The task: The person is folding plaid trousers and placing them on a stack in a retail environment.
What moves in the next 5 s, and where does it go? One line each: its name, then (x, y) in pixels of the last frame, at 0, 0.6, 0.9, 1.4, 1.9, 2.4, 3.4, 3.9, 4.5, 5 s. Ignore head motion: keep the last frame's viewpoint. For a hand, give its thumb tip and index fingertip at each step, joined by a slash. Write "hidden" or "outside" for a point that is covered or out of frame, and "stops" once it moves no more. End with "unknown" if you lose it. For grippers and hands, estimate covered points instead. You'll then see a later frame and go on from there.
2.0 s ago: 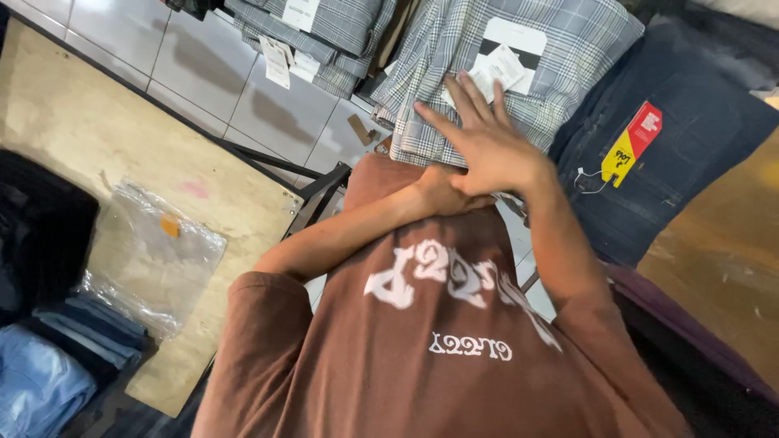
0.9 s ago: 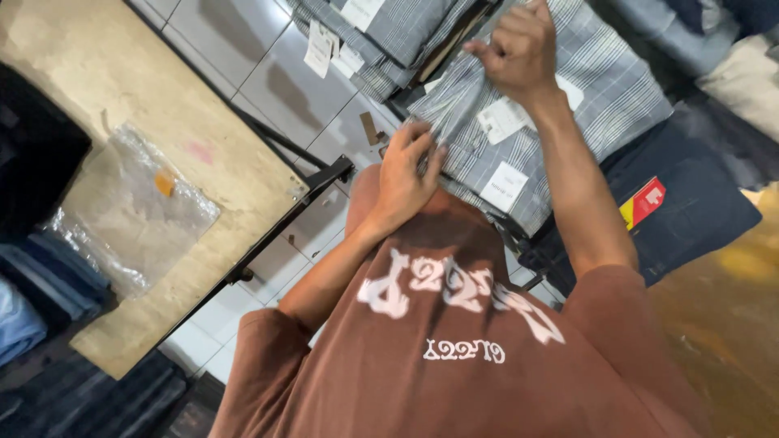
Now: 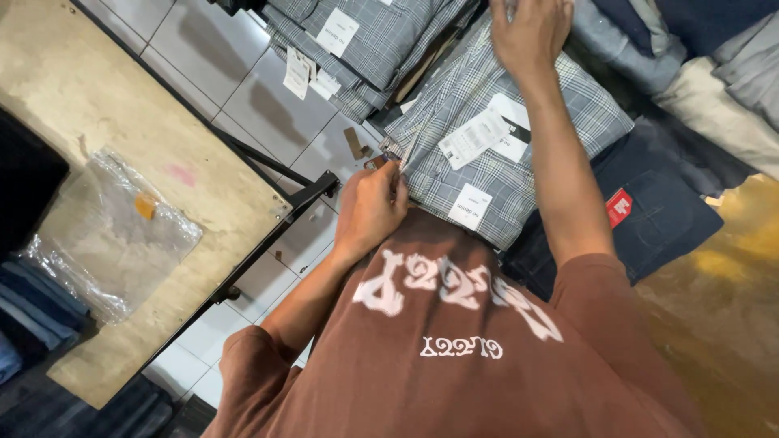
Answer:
light blue-grey plaid trousers: (505, 134) (503, 135) (509, 127) (517, 120) (512, 130) (503, 127) (494, 114) (520, 124) (533, 152) (528, 158)
left hand: (401, 182)/(396, 186) (436, 173)/(403, 153) (426, 155)/(422, 138) (438, 132)/(437, 122) (410, 151)/(404, 138) (428, 168)/(417, 149) (412, 139)/(407, 137) (480, 114)/(477, 64) (459, 109)/(453, 86) (423, 178)/(425, 161)
right hand: outside outside/(530, 6) outside/(540, 2) (544, 0)/(555, 5) (538, 2)/(551, 26) (564, 38)/(576, 68) outside (601, 75)/(616, 92) (526, 174)/(564, 150) (500, 162)/(496, 161)

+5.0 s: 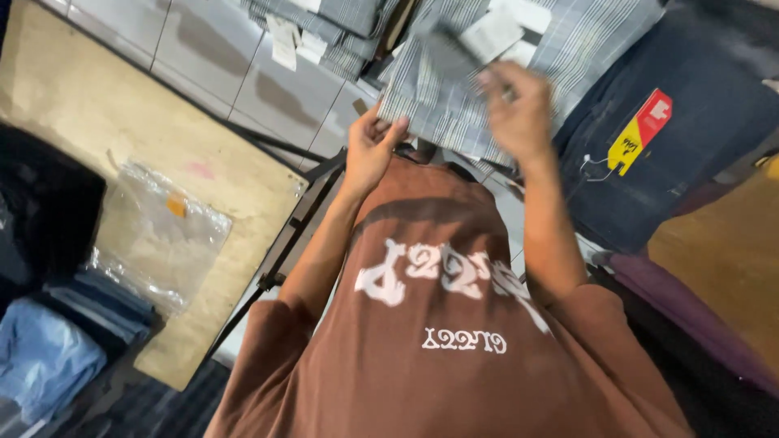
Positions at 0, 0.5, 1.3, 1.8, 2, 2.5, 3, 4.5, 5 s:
light blue-grey plaid trousers: (511, 67) (509, 66) (564, 59) (562, 88) (564, 84) (548, 105) (590, 125) (595, 115) (608, 73)
left hand: (403, 124)/(402, 104) (408, 87)/(424, 60) (413, 89)/(388, 77) outside outside (673, 91)/(681, 53) (646, 117)/(767, 83) unknown
right hand: (479, 82)/(474, 81) (435, 99)/(450, 63) (778, 21)/outside outside (748, 123)/(769, 116) (699, 105)/(750, 123) (644, 184)/(653, 170) (575, 274)/(583, 263) outside

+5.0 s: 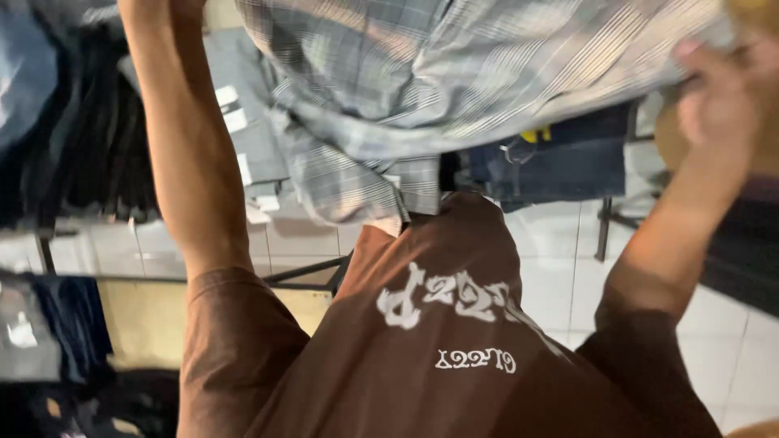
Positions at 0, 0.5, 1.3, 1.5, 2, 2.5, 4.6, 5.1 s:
light blue-grey plaid trousers: (438, 85) (430, 86) (436, 92) (433, 94) (432, 96) (435, 95) (396, 77) (406, 75)
right hand: (694, 55)/(714, 31) outside (607, 22)/(610, 1) (523, 56)/(526, 57) (469, 72)/(478, 55) (467, 42)/(473, 39) outside (597, 56)/(595, 11)

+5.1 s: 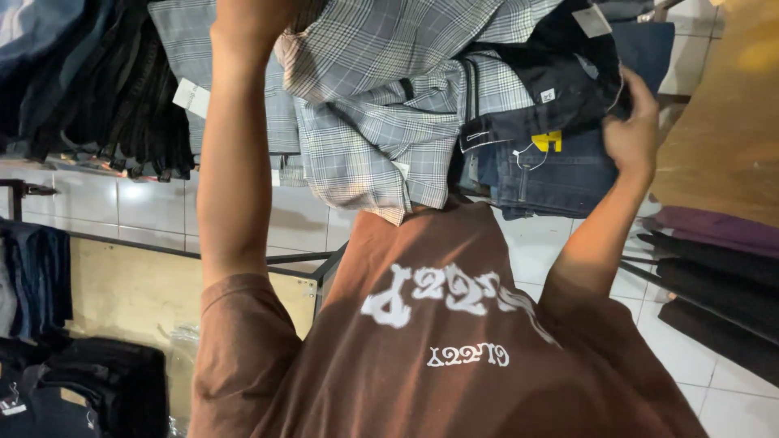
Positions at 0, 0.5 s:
right hand: (611, 105)/(617, 63) outside

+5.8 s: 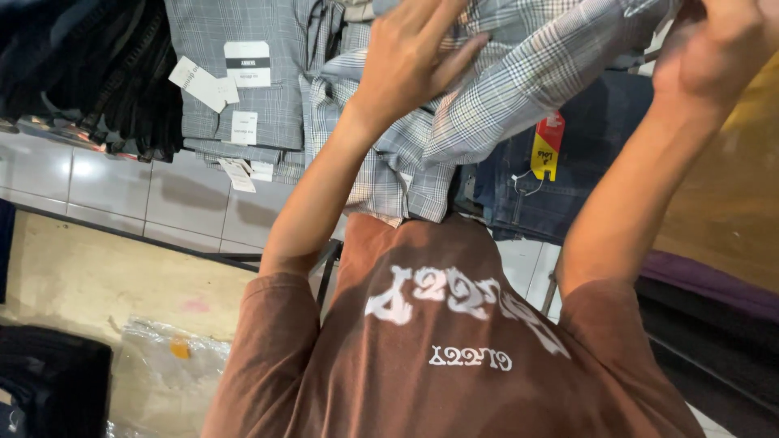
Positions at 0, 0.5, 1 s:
left hand: (483, 35)/outside (476, 47)/(458, 43) (457, 44)/(445, 31)

